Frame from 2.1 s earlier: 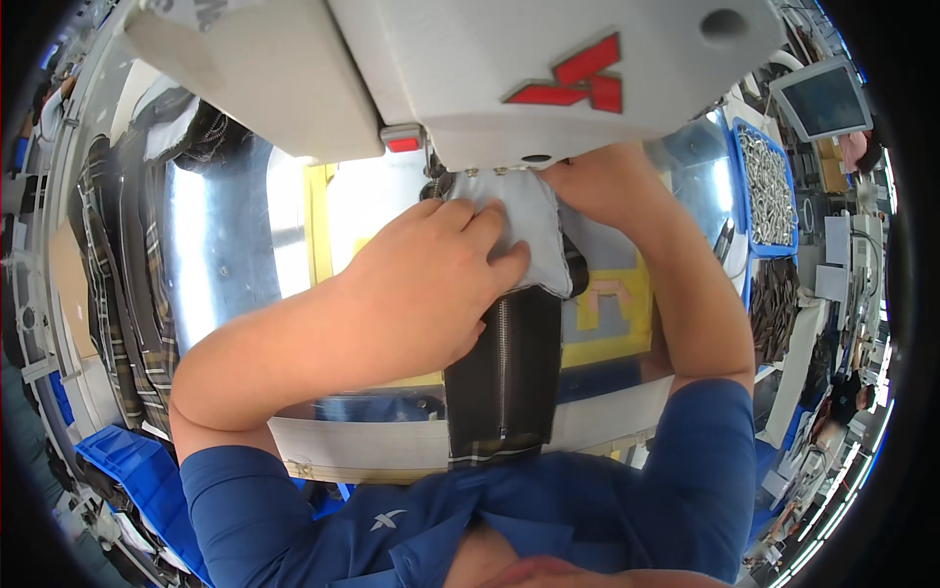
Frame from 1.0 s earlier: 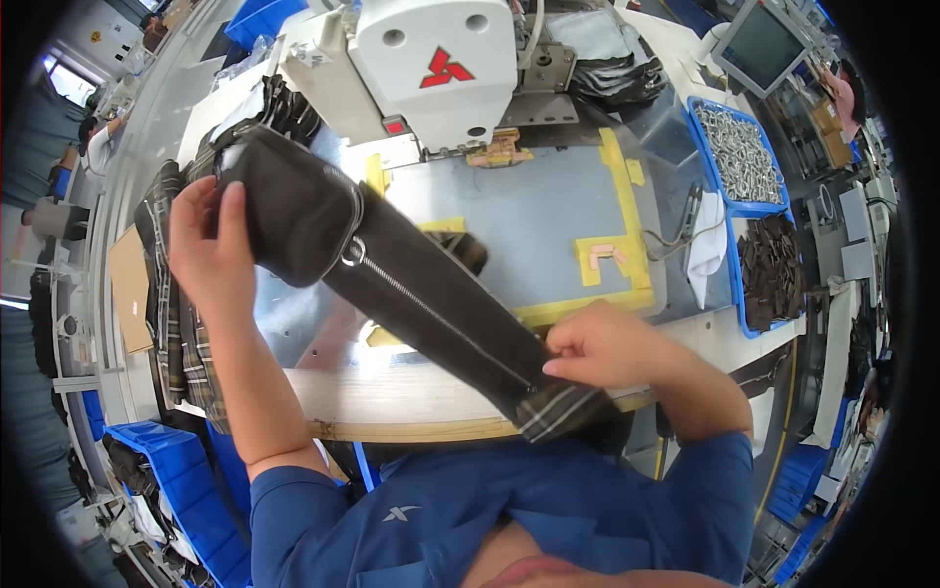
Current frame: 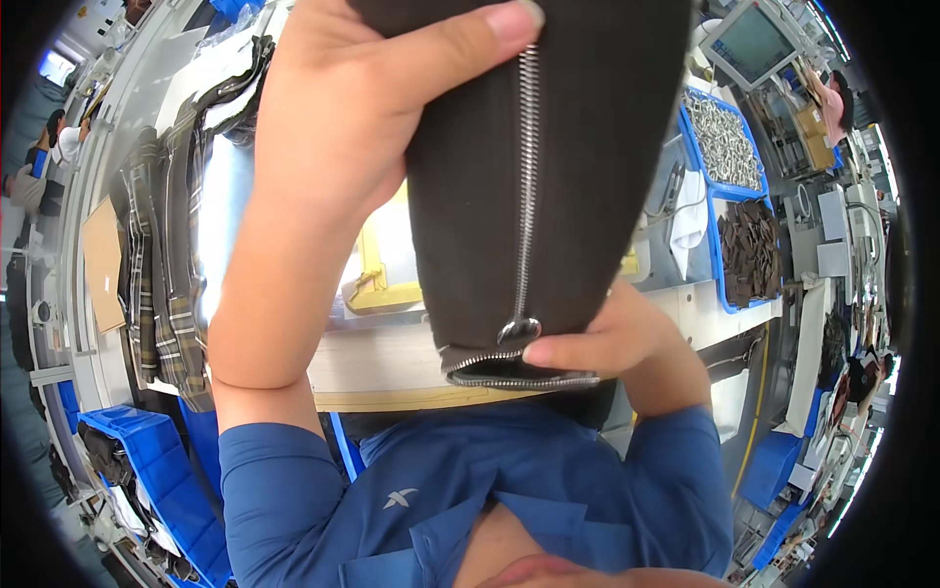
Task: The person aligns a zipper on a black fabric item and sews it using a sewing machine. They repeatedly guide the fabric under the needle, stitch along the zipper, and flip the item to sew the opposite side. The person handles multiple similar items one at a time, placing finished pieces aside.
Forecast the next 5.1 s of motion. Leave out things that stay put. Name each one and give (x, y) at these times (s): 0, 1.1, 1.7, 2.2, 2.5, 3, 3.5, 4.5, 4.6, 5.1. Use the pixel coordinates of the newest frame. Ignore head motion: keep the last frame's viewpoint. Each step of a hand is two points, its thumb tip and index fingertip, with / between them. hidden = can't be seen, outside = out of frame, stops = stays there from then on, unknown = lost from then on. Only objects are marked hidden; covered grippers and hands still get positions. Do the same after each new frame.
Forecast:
long black zippered fabric panel with plaid end: (526, 191) (503, 230) (522, 256) (530, 270) (536, 275) (531, 274) (516, 251) (512, 256) (519, 266) (500, 266)
left hand: (514, 10)/outside (512, 209)/(514, 170) (496, 260)/(518, 212) (477, 251)/(515, 247) (473, 270)/(509, 256) (476, 261)/(500, 265) (473, 234)/(487, 227) (475, 271)/(494, 238) (486, 279)/(494, 252) (461, 266)/(467, 228)
right hand: (527, 356)/(497, 312) (544, 148)/(526, 119) (537, 212)/(525, 122) (518, 212)/(510, 140) (518, 233)/(509, 147) (502, 206)/(501, 161) (548, 216)/(535, 124) (536, 250)/(532, 214) (534, 247)/(531, 221) (545, 275)/(539, 250)

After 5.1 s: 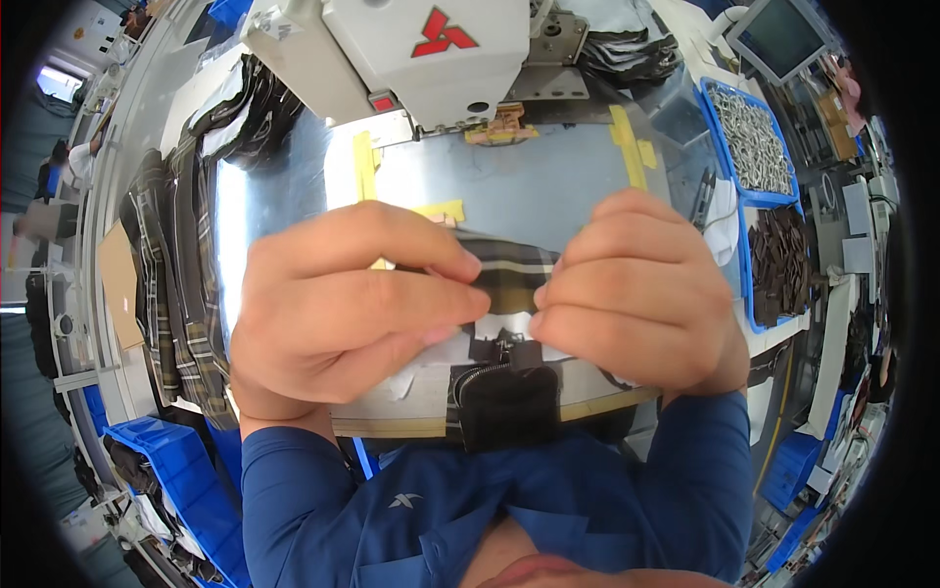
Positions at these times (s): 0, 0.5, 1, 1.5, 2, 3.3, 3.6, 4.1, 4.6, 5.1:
long black zippered fabric panel with plaid end: (504, 338) (505, 345) (511, 334) (499, 298) (505, 317) (518, 279) (519, 269) stops
left hand: (460, 339)/(465, 301) (462, 307)/(474, 296) (483, 303)/(490, 302) (512, 260)/(509, 217) (528, 260)/(533, 239) (516, 257)/(500, 166) (517, 261)/(502, 166) stops
right hand: (555, 342)/(548, 318) (548, 339)/(545, 323) (547, 307)/(553, 298) (534, 242)/(542, 221) (545, 254)/(545, 240) (523, 167)/(544, 170) (525, 181)/(544, 150) (522, 244)/(518, 177) stops

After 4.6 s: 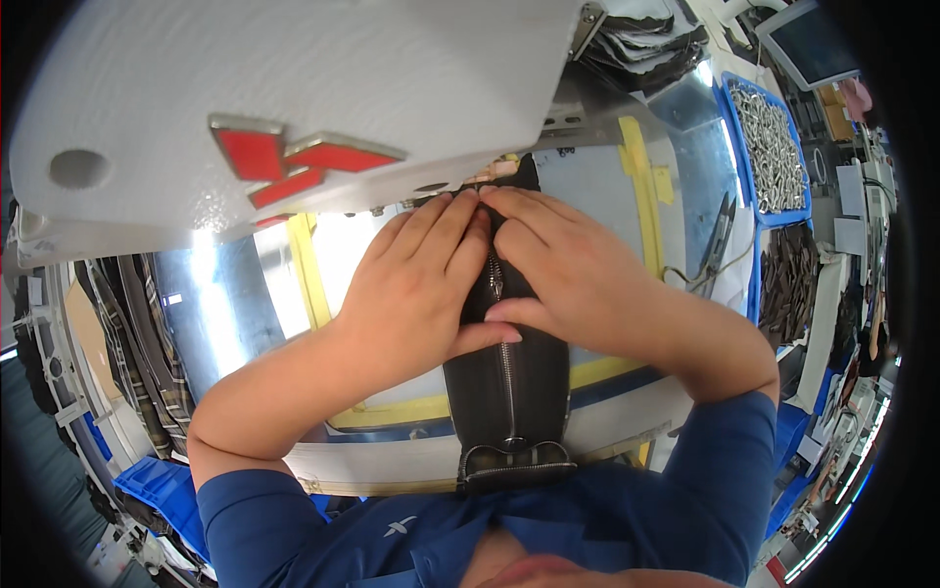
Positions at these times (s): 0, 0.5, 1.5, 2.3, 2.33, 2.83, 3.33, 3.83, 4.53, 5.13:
long black zippered fabric panel with plaid end: (505, 331) (504, 339) (501, 332) (505, 338) (504, 337) (504, 336) (502, 336) (502, 330) (503, 332) (475, 337)
small dark leather tab: hidden hidden (786, 240) (490, 184) (491, 184) (484, 199) (477, 199) (480, 200) (480, 200) (447, 192)
left hand: (502, 333)/(480, 216) (499, 331)/(483, 211) (480, 305)/(481, 211) (491, 316)/(501, 273) (491, 316)/(501, 274) (491, 317)/(503, 272) (490, 317)/(502, 272) (486, 302)/(477, 223) (479, 308)/(471, 223) (471, 308)/(432, 218)
right hand: (506, 312)/(499, 228) (509, 307)/(501, 225) (791, 241)/(797, 232) (499, 187)/(507, 175) (501, 186)/(509, 172) (515, 227)/(501, 203) (507, 227)/(494, 204) (507, 229)/(495, 210) (517, 242)/(505, 219) (481, 233)/(474, 210)

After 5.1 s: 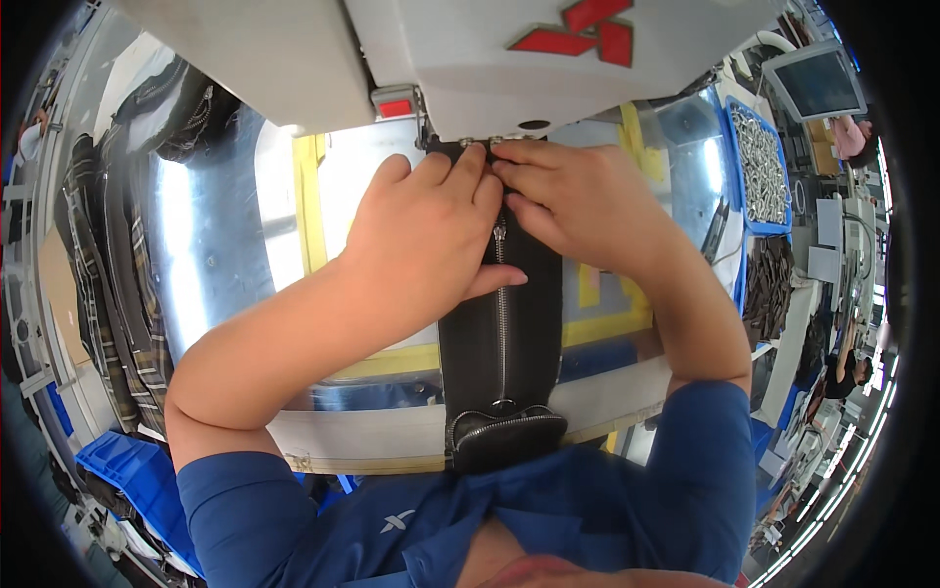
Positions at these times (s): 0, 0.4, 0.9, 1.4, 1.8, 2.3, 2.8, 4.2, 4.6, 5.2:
long black zippered fabric panel with plaid end: (502, 298) (491, 301) (495, 304) (501, 298) (522, 297) (528, 293) (534, 299) (531, 288) (530, 288) (510, 282)
silver metal D-ring: hidden hidden hidden hidden hidden hidden (531, 186) (530, 174) (529, 176) (506, 164)
left hand: (497, 271)/(472, 178) (493, 275)/(459, 179) (494, 278)/(465, 178) (485, 280)/(474, 169) (495, 282)/(498, 180) (506, 282)/(515, 210) (523, 281)/(528, 202) (512, 273)/(521, 187) (509, 267)/(516, 184) (503, 238)/(494, 172)
right hand: (518, 198)/(511, 177) (510, 202)/(495, 172) (517, 211)/(501, 175) (515, 214)/(500, 180) (673, 130)/(669, 111) (752, 139)/(755, 138) (555, 180)/(542, 169) (543, 187)/(537, 159) (542, 185)/(535, 160) (518, 176)/(516, 154)

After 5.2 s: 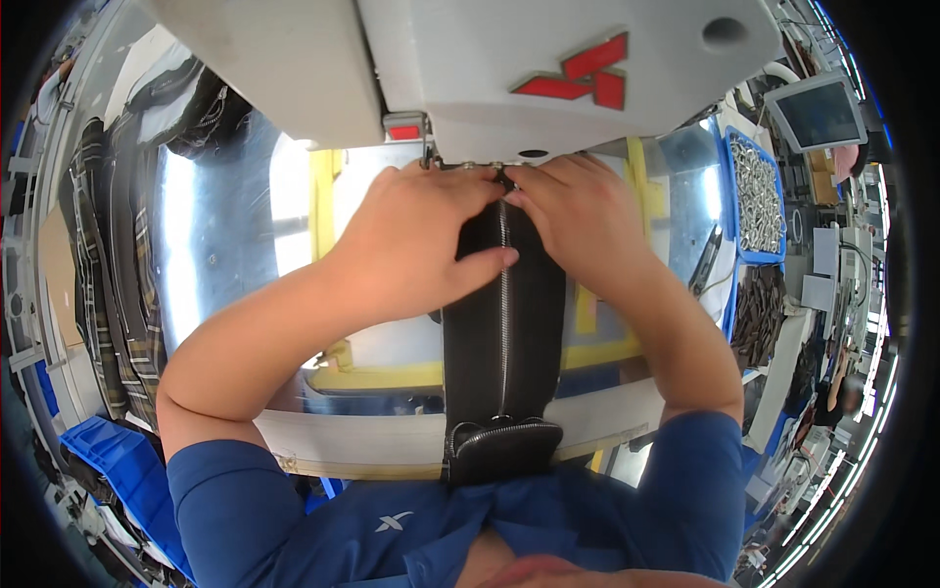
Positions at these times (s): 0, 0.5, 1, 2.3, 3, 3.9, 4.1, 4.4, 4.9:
long black zippered fabric panel with plaid end: (504, 301) (491, 296) (494, 299) (490, 305) (490, 297) (489, 322) (487, 334) (488, 302) (490, 299)
silver metal D-ring: (508, 187) (490, 180) (490, 181) (493, 174) stops
left hand: (500, 258)/(496, 194) (484, 243)/(477, 192) (489, 247)/(479, 188) (495, 315)/(474, 181) (489, 305)/(477, 177) (486, 307)/(475, 176) (479, 317)/(471, 173) (485, 324)/(473, 173) (238, 98)/(238, 86)
right hand: (519, 199)/(519, 178) (501, 194)/(505, 181) (513, 199)/(506, 173) (489, 265)/(507, 175) (488, 263)/(508, 175) (490, 286)/(509, 267) (493, 315)/(516, 298) (499, 237)/(500, 182) (502, 230)/(509, 182)

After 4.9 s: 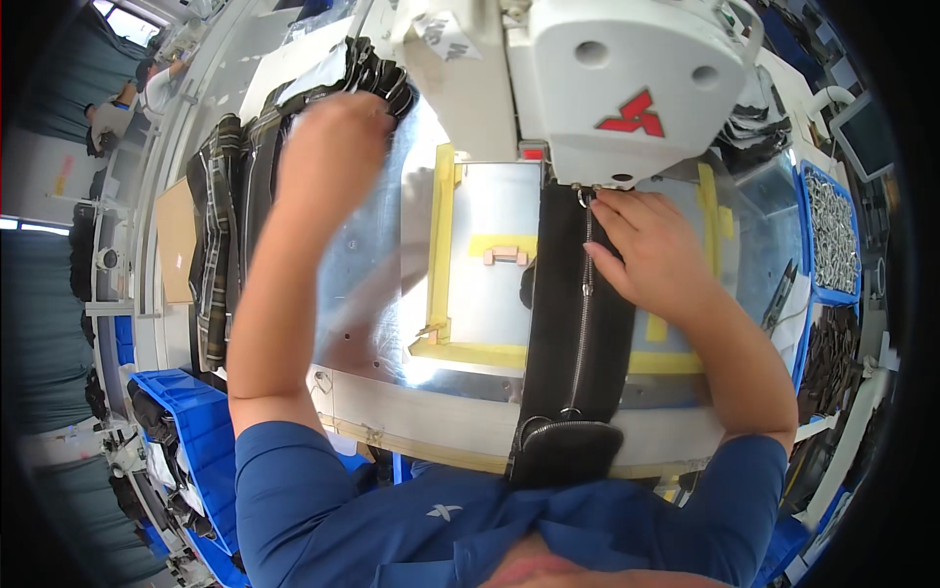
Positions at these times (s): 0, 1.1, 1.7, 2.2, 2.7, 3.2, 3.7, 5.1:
small zippered pocket with gray lining: (341, 81) (561, 294) (581, 301) (567, 310) (364, 237) (337, 218) stops
small zippered pocket with gray lining: hidden (747, 96) (747, 96) (747, 96) (747, 96) (737, 77) (632, 293) (589, 280)
left hand: (377, 123)/(375, 113) (562, 248)/(562, 218) (543, 251)/(552, 237) (558, 261)/(562, 246) (344, 180)/(340, 171) (553, 262)/(545, 247) (569, 279)/(570, 210) (554, 244)/(546, 234)
right hand: (596, 249)/(602, 207) (608, 275)/(580, 232) (610, 252)/(611, 240) (600, 262)/(604, 253) (707, 132)/(713, 122) (760, 94)/(758, 90) (668, 346)/(664, 334) (600, 244)/(605, 237)

